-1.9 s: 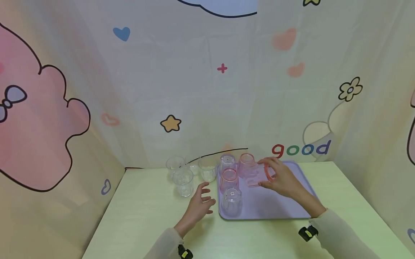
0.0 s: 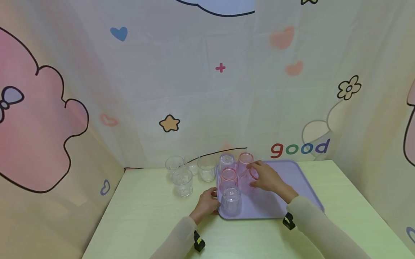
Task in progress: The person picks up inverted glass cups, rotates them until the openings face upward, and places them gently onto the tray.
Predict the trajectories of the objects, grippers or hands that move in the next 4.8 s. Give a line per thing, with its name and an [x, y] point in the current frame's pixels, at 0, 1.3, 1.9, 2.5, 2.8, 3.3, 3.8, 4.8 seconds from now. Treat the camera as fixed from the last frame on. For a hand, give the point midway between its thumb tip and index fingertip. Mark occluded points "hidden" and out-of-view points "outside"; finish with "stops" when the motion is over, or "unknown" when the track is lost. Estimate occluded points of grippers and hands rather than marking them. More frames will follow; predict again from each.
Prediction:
right hand: [248, 173] [243, 174] [249, 168] [275, 168] [286, 172] [299, 178] [305, 183] [309, 185]

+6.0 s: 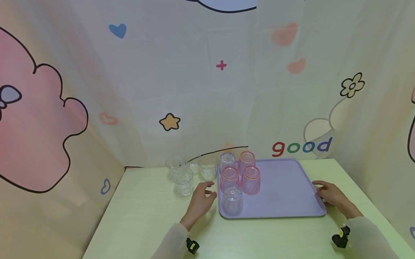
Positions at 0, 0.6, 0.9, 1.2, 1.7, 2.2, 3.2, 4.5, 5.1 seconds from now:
clear faceted glass cup: [184, 182] [184, 182] [184, 182] [184, 182] [184, 182] [184, 180] [184, 180] [189, 176] [197, 178]
left hand: [217, 184] [208, 178] [202, 173] [199, 171] [198, 172] [198, 173] [196, 176] [192, 170] [197, 170]

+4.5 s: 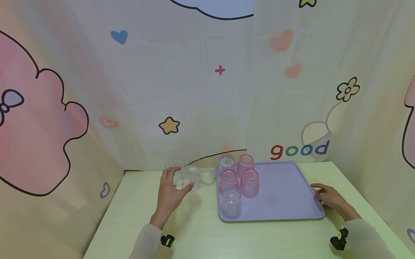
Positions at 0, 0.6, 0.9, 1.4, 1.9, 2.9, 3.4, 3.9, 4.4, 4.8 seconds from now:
clear faceted glass cup: [188, 178] [197, 180] [199, 180] [204, 181] [208, 182] [225, 190] [229, 191] [229, 190] [236, 188] [245, 186]
left hand: [191, 173] [196, 173] [199, 172] [201, 173] [203, 174] [218, 183] [222, 182] [222, 182] [220, 182] [216, 181]
right hand: [308, 187] [309, 187] [309, 186] [301, 176] [279, 170] [245, 184] [239, 184] [238, 184] [244, 183] [253, 180]

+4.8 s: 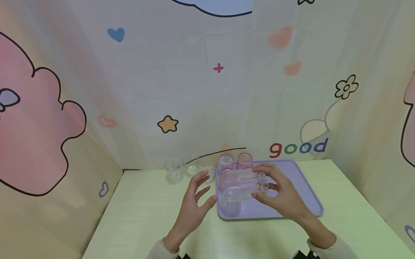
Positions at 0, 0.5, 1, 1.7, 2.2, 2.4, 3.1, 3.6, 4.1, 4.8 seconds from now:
clear faceted glass cup: [244, 185] [257, 185] [263, 188] [262, 193] [258, 197] [256, 198] [254, 200] stops
left hand: [214, 180] [213, 183] [213, 186] [217, 192] [219, 193] stops
right hand: [252, 178] [257, 179] [259, 182] [257, 185] [254, 188] [253, 188] [251, 191] [247, 191] [247, 190] [268, 175]

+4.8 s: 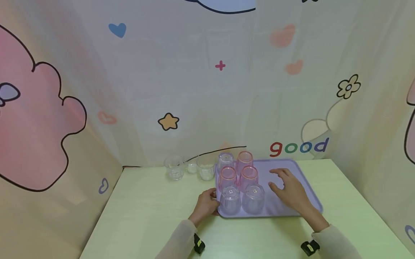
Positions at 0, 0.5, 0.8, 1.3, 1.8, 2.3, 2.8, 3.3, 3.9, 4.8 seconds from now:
left hand: [220, 193] [220, 192] [220, 192] [219, 192] [219, 192] [219, 192] [219, 192] [219, 191] [213, 182] [191, 165]
right hand: [268, 174] [287, 175] [294, 178] [301, 181] [305, 182] [306, 183] [308, 184] stops

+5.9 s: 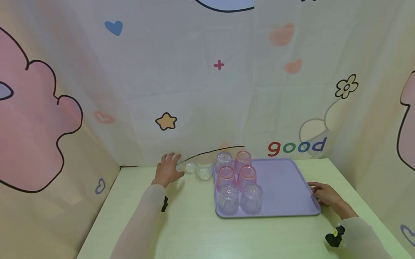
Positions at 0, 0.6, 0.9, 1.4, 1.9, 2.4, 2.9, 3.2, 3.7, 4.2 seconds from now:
clear faceted glass cup: [172, 168] [173, 167] [173, 167] [172, 167] [174, 165] [178, 164] [186, 166] [189, 167] [195, 166] [202, 170]
left hand: [186, 161] [185, 161] [183, 162] [182, 162] [183, 161] [184, 158] [189, 159] [192, 160] [197, 160] [200, 163]

